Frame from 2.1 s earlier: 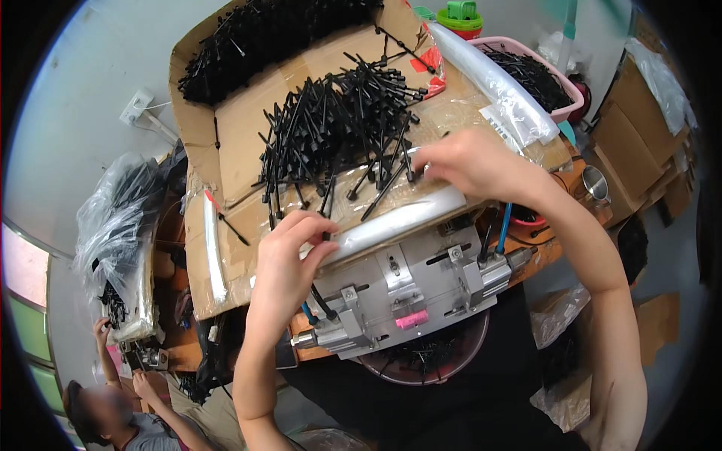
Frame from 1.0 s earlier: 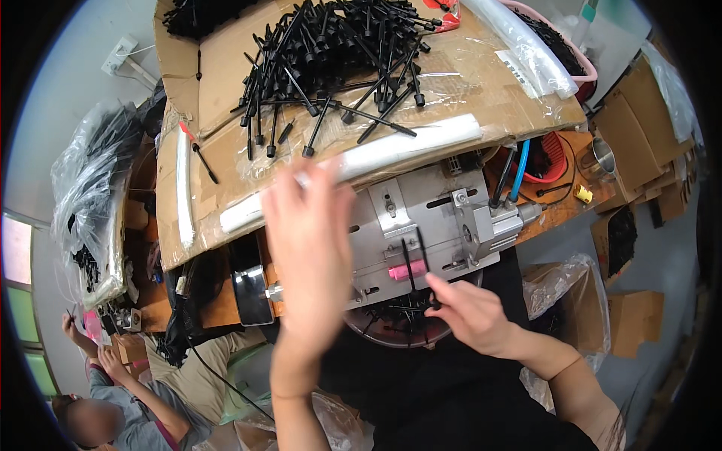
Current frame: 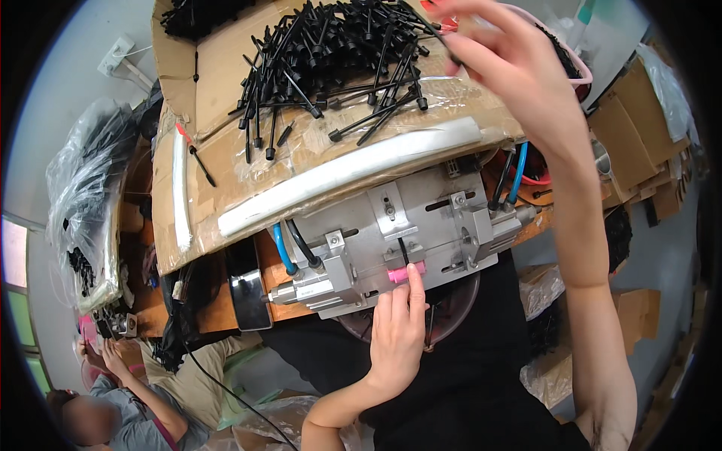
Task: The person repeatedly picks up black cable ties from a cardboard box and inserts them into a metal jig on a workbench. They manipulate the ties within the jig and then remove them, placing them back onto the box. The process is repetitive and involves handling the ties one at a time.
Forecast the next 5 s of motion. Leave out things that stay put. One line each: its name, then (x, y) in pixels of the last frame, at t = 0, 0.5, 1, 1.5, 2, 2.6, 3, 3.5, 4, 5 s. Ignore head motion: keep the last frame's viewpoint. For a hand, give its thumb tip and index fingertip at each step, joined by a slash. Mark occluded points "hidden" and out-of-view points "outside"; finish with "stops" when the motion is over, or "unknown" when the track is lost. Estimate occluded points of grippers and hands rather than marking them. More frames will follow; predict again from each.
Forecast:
black cable tie: (435, 36) (405, 267) (411, 290) hidden hidden hidden hidden hidden hidden hidden
black cable tie: (370, 117) (373, 126) (380, 264) (392, 258) hidden hidden hidden hidden hidden hidden
black cable tie: hidden hidden hidden (421, 151) (406, 258) (409, 269) hidden hidden hidden hidden
black cable tie: (272, 130) (272, 130) (272, 130) (272, 130) (276, 147) (368, 260) (406, 254) hidden hidden hidden
black cable tie: hidden hidden hidden hidden hidden (408, 80) (524, 43) (405, 263) (406, 272) hidden
black cable tie: hidden hidden hidden (273, 130) (273, 130) (273, 130) (273, 130) (276, 136) (250, 174) (372, 258)
black cable tie: (384, 118) (384, 118) (384, 118) (384, 118) (384, 118) (384, 118) (384, 118) (384, 118) (384, 118) (401, 118)
left hand: (423, 307)/(418, 264) (335, 160)/(338, 147) (400, 324)/(401, 291) (403, 312)/(403, 271) (275, 181)/(277, 164) (387, 311)/(379, 273) (417, 308)/(415, 266) (294, 157)/(284, 141) (246, 210)/(245, 197) (392, 319)/(381, 273)
right hand: (444, 43)/(435, 30) (425, 308)/(411, 280) (386, 139)/(372, 112) (425, 233)/(413, 194) (421, 307)/(412, 272) (424, 96)/(423, 82) (549, 83)/(530, 67) (420, 317)/(413, 280) (544, 259)/(550, 248) (423, 97)/(413, 86)

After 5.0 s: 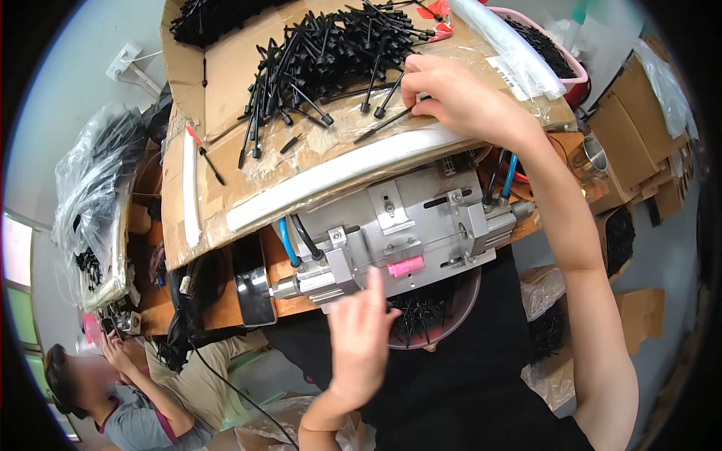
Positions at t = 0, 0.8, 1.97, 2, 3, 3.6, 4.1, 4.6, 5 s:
black cable tie: (368, 254) (409, 270) hidden hidden hidden hidden hidden hidden hidden
black cable tie: (390, 121) (420, 263) hidden hidden hidden hidden hidden hidden hidden
black cable tie: (310, 104) (310, 104) (395, 252) (404, 261) hidden hidden hidden hidden hidden
black cable tie: (391, 92) (391, 92) (442, 242) (440, 263) (399, 260) hidden hidden hidden hidden
black cable tie: hidden hidden (377, 126) (377, 126) (339, 134) (394, 253) hidden hidden hidden
black cable tie: hidden hidden (390, 78) (390, 78) (391, 94) (501, 122) (400, 252) hidden hidden
left hand: (389, 314)/(376, 268) (331, 150)/(320, 115) (403, 304)/(399, 260) (398, 301)/(394, 253) (316, 170)/(327, 156) (414, 304)/(404, 265) (392, 323)/(380, 278) (329, 109)/(337, 95) (304, 147)/(308, 139)
right hand: (412, 101)/(402, 91) (429, 305)/(424, 270) (446, 279)/(445, 259) (442, 298)/(439, 279) (437, 96)/(431, 90) (493, 202)/(500, 164) (413, 307)/(405, 270) (380, 76)/(361, 52) (401, 108)/(384, 102)

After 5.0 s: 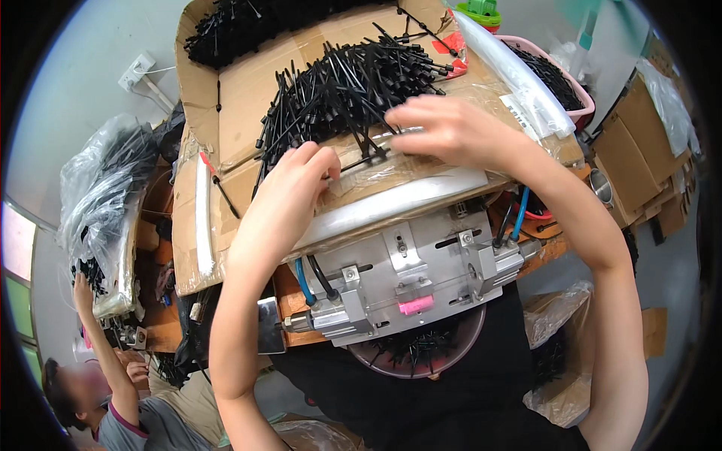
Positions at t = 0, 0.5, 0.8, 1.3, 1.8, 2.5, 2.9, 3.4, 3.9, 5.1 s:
black cable tie: (355, 165) (347, 220) (410, 286) (419, 298) hidden hidden hidden hidden hidden hidden
black cable tie: hidden (459, 57) (500, 127) (442, 296) (417, 296) hidden hidden hidden hidden hidden
black cable tie: hidden (359, 156) (359, 156) (359, 156) (349, 230) hidden hidden hidden hidden hidden
black cable tie: hidden (394, 148) (394, 148) (394, 148) (394, 148) (462, 277) (412, 292) hidden hidden hidden
black cable tie: hidden (359, 150) (359, 150) (359, 150) (359, 150) (359, 150) (350, 156) (415, 291) (422, 299) hidden
black cable tie: hidden hidden hidden (372, 143) (372, 143) (372, 143) (372, 143) (368, 146) (444, 297) (416, 323)
black cable tie: (227, 197) (227, 197) (227, 197) (227, 197) (227, 197) (227, 197) (227, 197) (227, 197) (227, 197) (389, 299)
left hand: (322, 183)/(327, 176) (354, 304)/(350, 242) (428, 340)/(420, 303) (395, 247)/(384, 200) (371, 291)/(374, 279) (406, 319)/(413, 273) (358, 178)/(351, 146) (431, 346)/(423, 306) (244, 248)/(253, 210) (407, 352)/(397, 315)
right hand: (420, 148)/(403, 142) (459, 43)/(447, 47) (565, 145)/(521, 132) (444, 343)/(443, 310) (429, 331)/(425, 289) (455, 329)/(454, 313) (426, 341)/(415, 307) (382, 143)/(373, 133) (444, 343)/(446, 308) (457, 160)/(438, 136)

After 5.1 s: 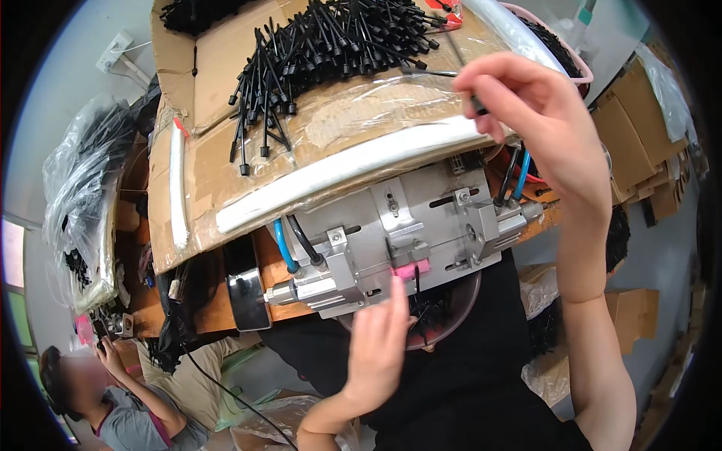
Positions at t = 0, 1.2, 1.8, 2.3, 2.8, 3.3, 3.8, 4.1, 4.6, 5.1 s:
black cable tie: (464, 68) (419, 258) hidden hidden hidden hidden hidden hidden hidden hidden
black cable tie: (265, 130) (330, 193) (413, 245) (423, 258) hidden hidden hidden hidden hidden hidden
black cable tie: hidden (468, 99) (457, 109) (476, 252) (416, 251) (432, 273) hidden hidden hidden hidden
black cable tie: (243, 147) (243, 147) (243, 147) (243, 147) (253, 172) (413, 249) (411, 250) (425, 290) hidden hidden
black cable tie: hidden hidden hidden hidden hidden hidden hidden hidden (317, 78) (391, 256)
black cable tie: hidden hidden hidden hidden hidden hidden hidden hidden (411, 66) (510, 52)
left hand: (406, 320)/(397, 277) (352, 279)/(336, 217) (417, 307)/(417, 258) (344, 235)/(343, 190) (288, 235)/(279, 204) (419, 311)/(418, 261) (422, 310)/(421, 265) (380, 66)/(388, 42) (312, 97)/(313, 87) (411, 317)/(399, 273)
right hand: (472, 99)/(450, 75) (450, 276)/(441, 234) (452, 108)/(445, 104) (468, 289)/(472, 255) (424, 309)/(422, 268) (462, 298)/(470, 261) (468, 291)/(475, 251) (433, 51)/(423, 33) (434, 85)/(424, 75) (575, 67)/(527, 50)

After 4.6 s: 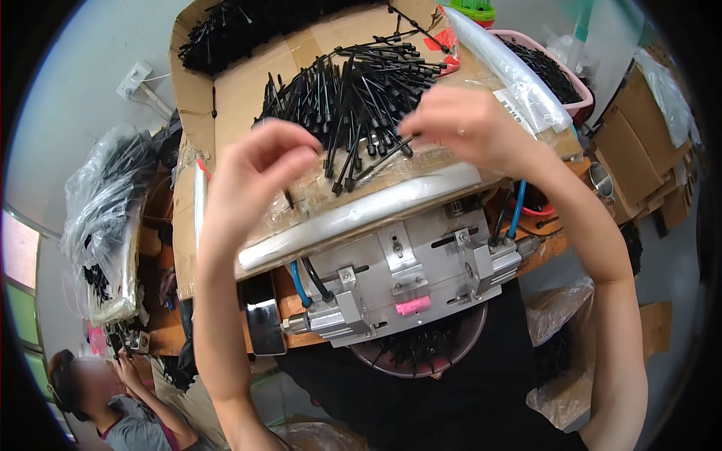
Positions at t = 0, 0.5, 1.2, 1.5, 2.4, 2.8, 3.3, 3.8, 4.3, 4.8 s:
black cable tie: (315, 138) (389, 295) (419, 296) hidden hidden hidden hidden hidden hidden hidden
black cable tie: (397, 122) (482, 105) (437, 297) (408, 290) hidden hidden hidden hidden hidden hidden
black cable tie: (384, 159) (384, 159) (384, 159) (384, 159) (485, 223) (411, 290) (411, 304) hidden hidden hidden
black cable tie: hidden hidden hidden hidden (337, 174) (347, 170) (350, 183) (412, 286) (410, 287) (417, 301)
black cable tie: hidden hidden hidden hidden hidden hidden hidden (345, 166) (345, 166) (329, 211)
left hand: (310, 158)/(311, 148) (411, 349)/(395, 311) (352, 250)/(362, 219) (315, 198)/(317, 176) (407, 321)/(404, 278) (358, 187)/(356, 176) (350, 218)/(351, 199) (425, 339)/(420, 302) (416, 339)/(417, 298) (327, 273)/(334, 235)
right hand: (420, 138)/(409, 130) (545, 111)/(499, 99) (442, 340)/(443, 307) (419, 342)/(413, 307) (467, 302)/(471, 275) (422, 340)/(416, 309) (408, 160)/(420, 146) (407, 137)/(417, 118) (434, 118)/(435, 109) (402, 132)/(388, 124)

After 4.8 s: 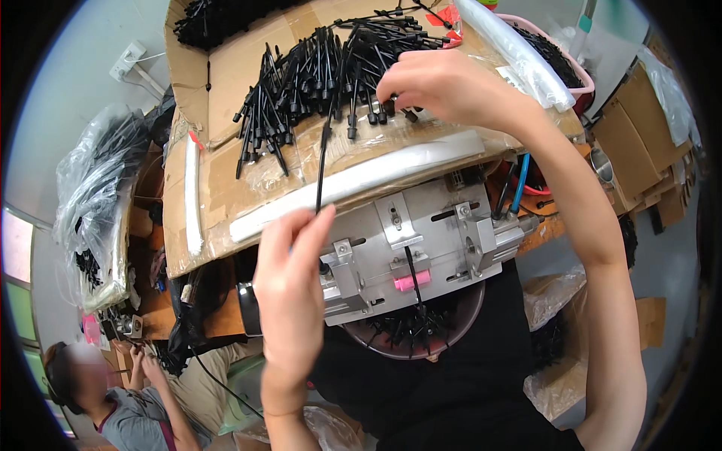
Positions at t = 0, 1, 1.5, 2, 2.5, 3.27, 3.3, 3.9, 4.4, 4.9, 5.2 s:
black cable tie: (386, 99) (418, 279) (415, 292) hidden hidden hidden hidden hidden hidden hidden hidden
black cable tie: (353, 110) (350, 113) (353, 240) (405, 263) hidden hidden hidden hidden hidden hidden hidden
black cable tie: hidden hidden (324, 111) (324, 111) (320, 141) (399, 260) (399, 260) hidden hidden hidden hidden
black cable tie: hidden hidden hidden hidden (381, 122) (463, 243) (458, 271) (412, 273) hidden hidden hidden
black cable tie: hidden hidden hidden hidden hidden (336, 111) (336, 111) (328, 193) (408, 263) hidden hidden
black cable tie: hidden hidden hidden hidden hidden hidden hidden (355, 113) (355, 113) (344, 118) (337, 193)
left hand: (318, 247)/(326, 205) (353, 145)/(357, 115) (377, 313)/(363, 256) (415, 320)/(416, 277) (319, 188)/(322, 168) (401, 304)/(404, 257) (396, 295)/(402, 243) (355, 268)/(337, 200) (425, 318)/(418, 274) (351, 141)/(346, 122) (360, 273)/(348, 209)
right hand: (399, 102)/(384, 93) (427, 324)/(424, 291) (442, 287)/(442, 250) (490, 231)/(490, 210) (399, 131)/(390, 124) (468, 288)/(468, 253) (458, 307)/(455, 280) (425, 297)/(420, 247) (459, 142)/(450, 127) (419, 318)/(410, 286) (425, 303)/(419, 260)

